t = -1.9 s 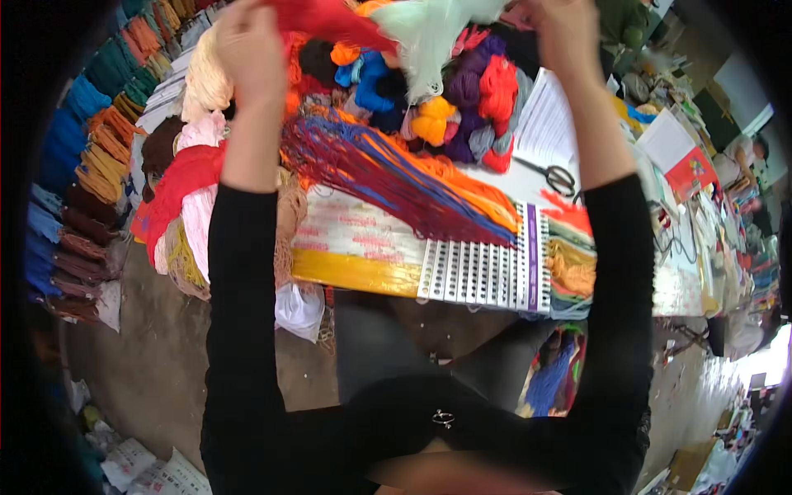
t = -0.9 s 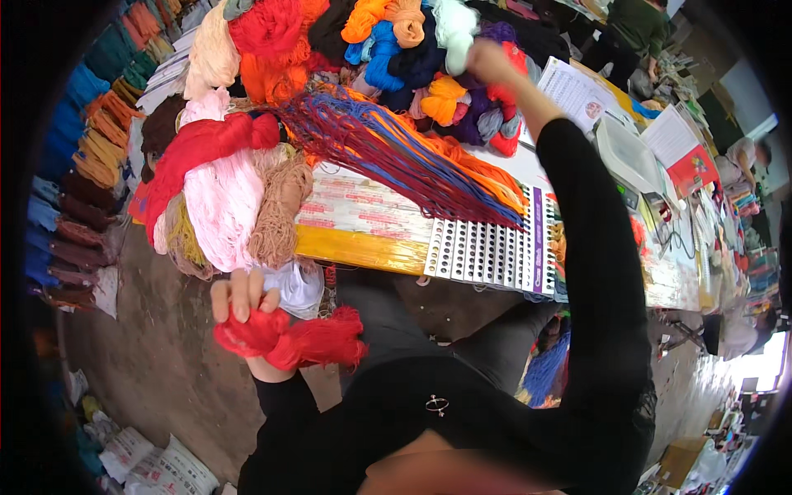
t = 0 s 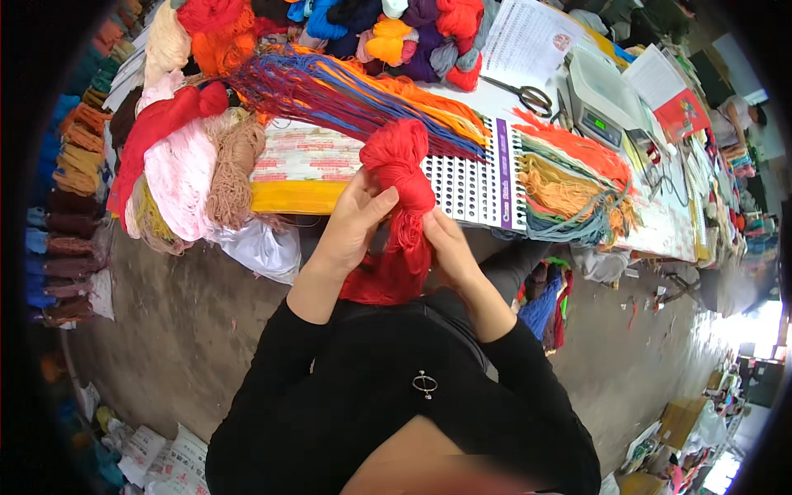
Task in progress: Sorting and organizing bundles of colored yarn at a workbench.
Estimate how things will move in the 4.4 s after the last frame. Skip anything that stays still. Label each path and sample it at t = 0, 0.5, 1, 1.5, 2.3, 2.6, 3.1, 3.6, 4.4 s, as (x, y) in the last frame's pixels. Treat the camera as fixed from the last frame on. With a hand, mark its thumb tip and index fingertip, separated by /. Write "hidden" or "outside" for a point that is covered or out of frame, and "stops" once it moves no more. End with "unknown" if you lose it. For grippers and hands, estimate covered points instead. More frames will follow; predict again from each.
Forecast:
red yarn skein: (400, 204) (442, 231) (423, 249) (401, 247) (382, 235) (387, 257) (158, 268) (327, 247) (354, 251)
left hand: (393, 189)/(396, 161) (445, 247)/(433, 196) (414, 244)/(417, 219) (391, 214)/(406, 197) (365, 194)/(378, 190) (363, 228)/(370, 273) (51, 318)/(53, 235) (377, 251)/(385, 226) (389, 223)/(427, 226)
right hand: (428, 212)/(409, 205) (455, 249)/(467, 222) (437, 257)/(444, 235) (431, 250)/(430, 225) (431, 222)/(418, 233) (413, 272)/(411, 241) (391, 261)/(381, 239) (386, 268)/(380, 249) (426, 248)/(417, 255)

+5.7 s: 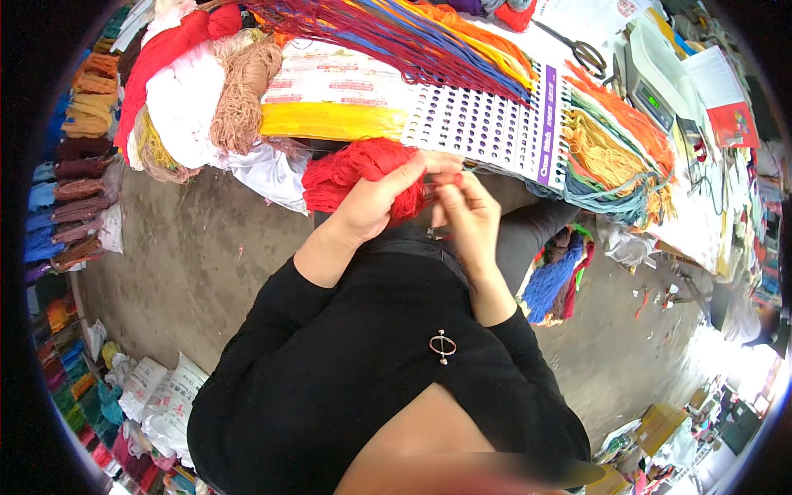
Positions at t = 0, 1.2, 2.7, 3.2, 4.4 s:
red yarn skein: (361, 171) (356, 168) (372, 185) (362, 182) (361, 182)
thin bunch of red yarn strands: hidden (441, 183) hidden (461, 183) (461, 187)
left hand: (420, 154)/(455, 162) (391, 137)/(430, 148) (429, 170)/(462, 178) (418, 152)/(466, 171) (426, 161)/(463, 172)
right hand: (446, 183)/(437, 179) (472, 184)/(456, 197) (432, 198)/(429, 196) (458, 192)/(445, 197) (462, 194)/(443, 190)

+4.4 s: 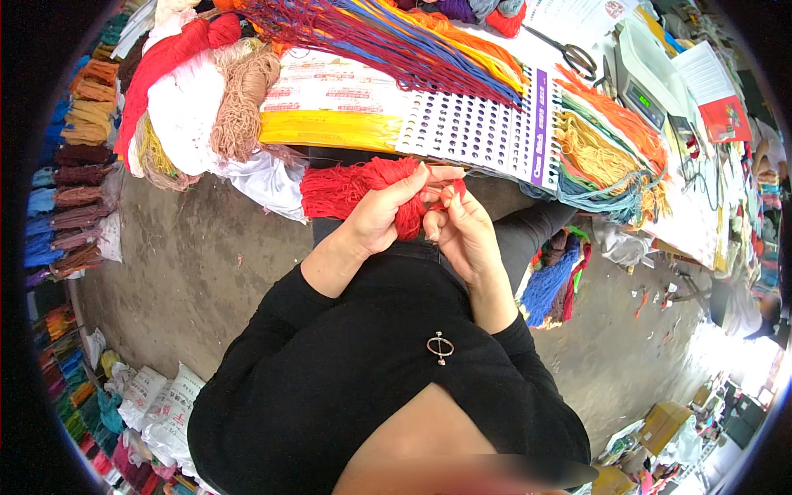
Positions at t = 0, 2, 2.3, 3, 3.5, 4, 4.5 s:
red yarn skein: (359, 186) (220, 237) (266, 193) (372, 133) (349, 126) (367, 135) (283, 120)
thin bunch of red yarn strands: (455, 188) (684, 149) (571, 118) (567, 114) (554, 114) (536, 121) (342, 71)
left hand: (421, 164)/(457, 175) (179, 211)/(189, 190) (340, 103)/(361, 98) (418, 96)/(417, 105) (400, 90)/(401, 105) (423, 104)/(425, 111) (276, 49)/(283, 37)
right hand: (456, 196)/(438, 192) (731, 93)/(727, 77) (447, 91)/(447, 84) (423, 96)/(426, 101) (420, 102)/(430, 93) (435, 91)/(436, 82) (412, 104)/(428, 95)

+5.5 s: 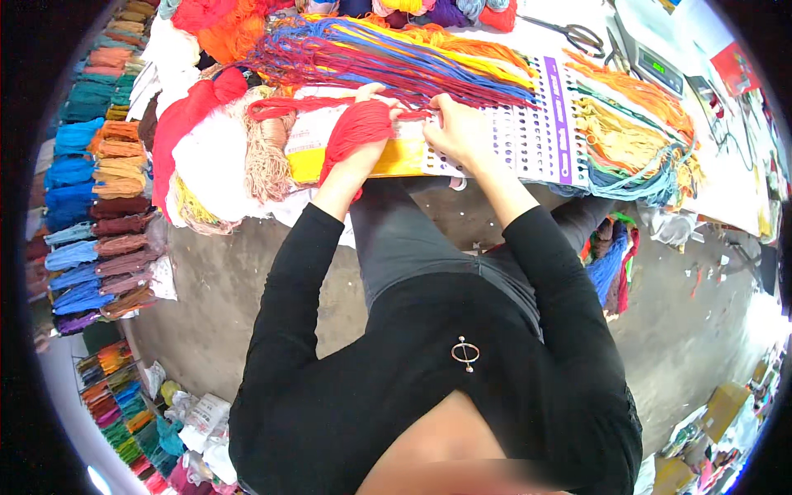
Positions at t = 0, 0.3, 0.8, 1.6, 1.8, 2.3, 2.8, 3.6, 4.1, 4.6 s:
red yarn skein: (356, 131) (373, 134) (377, 118) (368, 122) (370, 127) (371, 123) (375, 130) (317, 128) (354, 147) (358, 151)
thin bunch of red yarn strands: (316, 104) (316, 105) (319, 105) (318, 101) (314, 104) (314, 106) (315, 105) (357, 98) (335, 107) (335, 107)
left hand: (397, 107)/(386, 88) (406, 116)/(404, 98) (428, 109)/(413, 110) (409, 100)/(407, 101) (413, 116)/(411, 111) (421, 110)/(412, 114) (417, 117)/(418, 112) (350, 98)/(347, 83) (386, 115)/(391, 122) (391, 113)/(392, 121)
right hand: (428, 123)/(439, 104) (427, 122)/(437, 103) (429, 120)/(440, 93) (436, 122)/(445, 95) (431, 123)/(439, 95) (430, 123)/(440, 97) (433, 122)/(441, 97) (434, 122)/(441, 99) (436, 172)/(435, 166) (479, 224)/(477, 225)

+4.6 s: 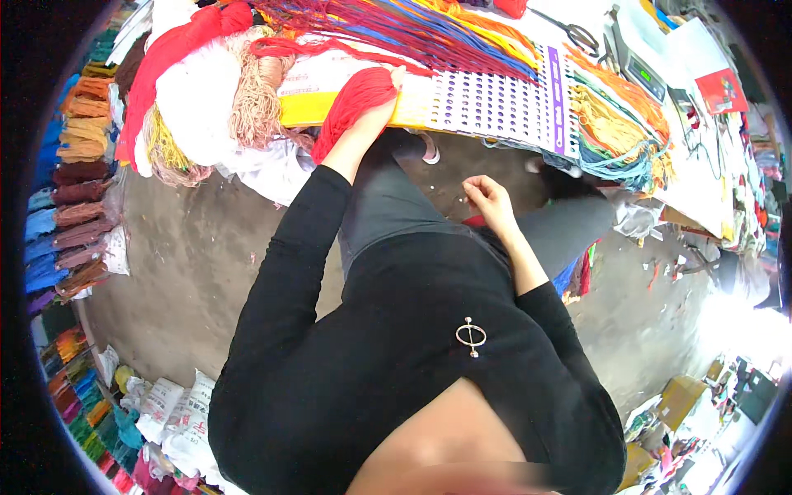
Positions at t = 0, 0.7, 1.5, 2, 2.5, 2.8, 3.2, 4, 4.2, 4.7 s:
red yarn skein: (355, 101) (376, 101) (329, 127) (333, 121) (334, 124) (367, 99) (324, 126) (391, 85) (319, 121) (339, 117)
left hand: (397, 67)/(394, 77) (426, 72)/(417, 74) (382, 87)/(372, 92) (397, 78)/(386, 87) (405, 77)/(395, 81) (451, 58)/(441, 60) (398, 79)/(385, 87) (469, 57)/(453, 61) (412, 73)/(398, 78) (394, 76)/(382, 85)
right hand: (467, 187)/(464, 187) (473, 158)/(476, 161) (428, 180)/(433, 185) (431, 162)/(438, 159) (380, 143)/(378, 134) (442, 162)/(453, 164) (423, 181)/(410, 185) (473, 164)/(482, 161) (433, 167)/(439, 164) (432, 157)/(428, 160)

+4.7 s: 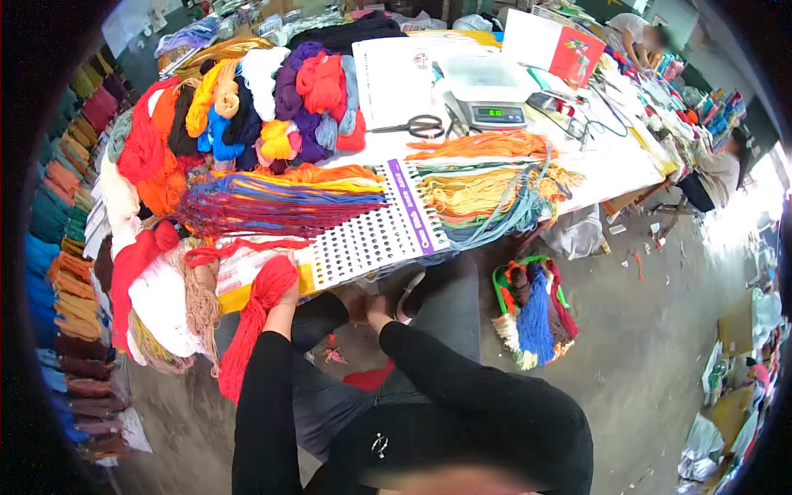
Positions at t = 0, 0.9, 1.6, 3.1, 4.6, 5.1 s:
red yarn skein: (262, 303) (277, 275) (259, 311) hidden hidden (236, 346)
right hand: (363, 302)/(362, 306) (345, 320)/(345, 327) (353, 317)/(354, 323) (365, 311)/(366, 307) (363, 318)/(365, 316) (346, 327)/(348, 332)

